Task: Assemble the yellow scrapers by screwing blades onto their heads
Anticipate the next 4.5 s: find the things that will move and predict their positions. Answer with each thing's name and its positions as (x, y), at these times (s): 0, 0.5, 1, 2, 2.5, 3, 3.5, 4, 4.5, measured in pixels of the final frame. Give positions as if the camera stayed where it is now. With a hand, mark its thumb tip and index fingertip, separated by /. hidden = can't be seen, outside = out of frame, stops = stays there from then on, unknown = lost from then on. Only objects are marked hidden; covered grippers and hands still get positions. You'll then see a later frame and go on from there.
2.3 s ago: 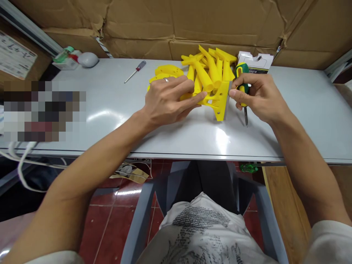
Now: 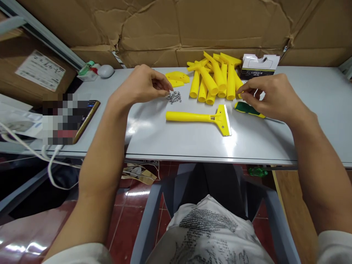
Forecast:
yellow scraper with blade: (202, 118) (202, 118) (202, 118) (202, 118) (205, 118) (207, 118) (206, 113) (210, 109) (180, 72)
small metal screw: hidden hidden hidden (208, 98) (225, 106) (224, 107) (222, 103) hidden hidden
left hand: (168, 95)/(171, 95) (180, 101)/(183, 106) (176, 97)/(179, 103) (207, 97)/(205, 101) (203, 107)/(204, 112) (207, 121)/(203, 118) (207, 115)/(204, 112) (208, 111)/(213, 104) (190, 76)/(190, 54)
right hand: (240, 97)/(234, 101) (239, 98)/(234, 103) (241, 97)/(233, 100) (212, 102)/(221, 98) (218, 103)/(222, 100) (221, 108)/(224, 106) (221, 106)/(223, 105) (217, 98)/(231, 83) (216, 114)/(205, 116)

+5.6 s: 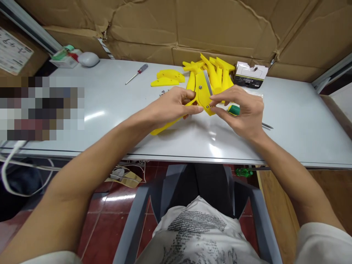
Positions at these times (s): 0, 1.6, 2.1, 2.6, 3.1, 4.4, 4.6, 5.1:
yellow scraper with blade: (190, 104) (197, 103) (194, 110) (192, 115) stops
green and yellow screwdriver: (245, 116) (245, 116) (250, 117) (259, 86) (251, 83) (246, 85) (242, 83) (243, 87)
left hand: (202, 109)/(193, 112) (208, 111)/(203, 112) unknown
right hand: (212, 106)/(205, 102) (202, 110)/(215, 98) (229, 120)/(238, 107) (247, 108)/(246, 61) (221, 96)/(235, 62) (234, 97)/(243, 52) (228, 91)/(237, 50) (252, 107)/(270, 61)

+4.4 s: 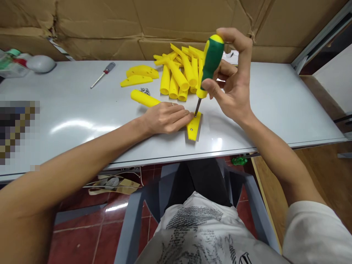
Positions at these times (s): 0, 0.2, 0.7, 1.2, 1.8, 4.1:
green and yellow screwdriver: (208, 71) (204, 70) (200, 74) (210, 74) (207, 71) (216, 74)
right hand: (201, 87)/(208, 35) (196, 81)/(202, 33) (215, 96)/(224, 39) (209, 64)/(225, 35) (219, 52)/(214, 39) (218, 81)/(241, 20)

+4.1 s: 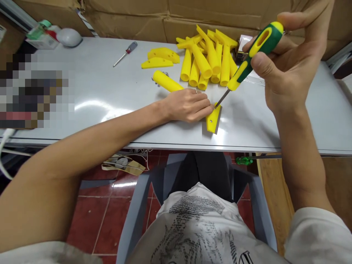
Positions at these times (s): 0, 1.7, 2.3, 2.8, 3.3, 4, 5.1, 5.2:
yellow scraper with blade: (190, 98) (195, 104) (195, 104) (198, 105) (196, 105) (200, 101) stops
green and yellow screwdriver: (252, 60) (256, 52) (245, 57) (250, 55) (243, 54) (254, 50) (245, 57) (246, 55)
left hand: (206, 106)/(206, 110) (208, 110)/(211, 111) (210, 111)/(209, 114) (205, 110)/(208, 106) (206, 112)/(202, 106) (205, 108)/(202, 102) stops
right hand: (254, 68)/outside (249, 61)/(280, 2) (247, 76)/(266, 18) (243, 92)/(271, 16) (243, 89)/(269, 2) (250, 91)/(286, 6) (241, 104)/(254, 13) (240, 106)/(265, 16)

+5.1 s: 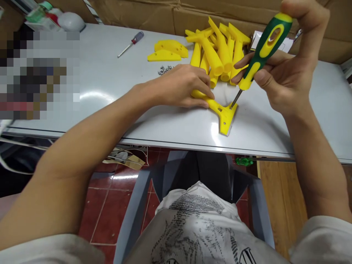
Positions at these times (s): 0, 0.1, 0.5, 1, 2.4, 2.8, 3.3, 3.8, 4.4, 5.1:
yellow scraper with blade: (207, 101) (207, 101) (208, 105) (205, 98) (206, 96) (205, 96) (208, 100) (212, 108) (207, 95) (209, 96)
green and yellow screwdriver: (262, 54) (265, 52) (269, 50) (278, 43) (266, 49) (262, 52) (266, 50) (269, 48) (268, 53) (270, 50)
left hand: (212, 105)/(213, 102) (212, 105)/(211, 102) (216, 109)/(214, 105) (209, 100)/(211, 100) (207, 96)/(213, 100) (208, 95)/(213, 99) (209, 101)/(214, 101) (214, 109)/(217, 108) (208, 94)/(213, 95) (211, 97)/(214, 97)
right hand: (253, 105)/(278, 6) (251, 107)/(291, 8) (248, 71)/(304, 10) (275, 79)/outside (257, 80)/(292, 3) (254, 90)/(289, 8) (255, 95)/(286, 5) (244, 79)/(296, 4) (249, 97)/(291, 7) (245, 80)/outside

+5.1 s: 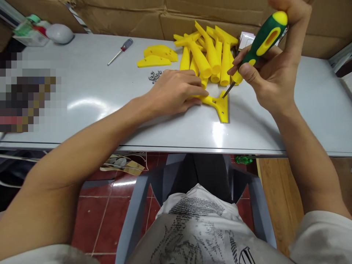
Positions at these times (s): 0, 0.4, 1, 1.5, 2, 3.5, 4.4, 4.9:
yellow scraper with blade: (201, 98) (198, 97) (196, 99) (196, 99) (198, 99) (188, 71) (235, 15) (286, 27)
green and yellow screwdriver: (256, 50) (267, 38) (244, 59) (244, 54) (247, 58) (239, 100) (230, 104) (230, 104)
left hand: (203, 99)/(207, 98) (201, 97)/(204, 98) (201, 100)/(204, 101) (200, 99)/(204, 101) (201, 100)/(206, 102) (198, 70)/(185, 82) (204, 73)/(204, 65) (195, 78)/(203, 71)
right hand: (234, 80)/outside (254, 78)/outside (238, 78)/(251, 6) (237, 77)/(248, 3) (239, 77)/(244, 16) (233, 108)/(222, 98) (238, 62)/(234, 36) (259, 46)/(283, 45)

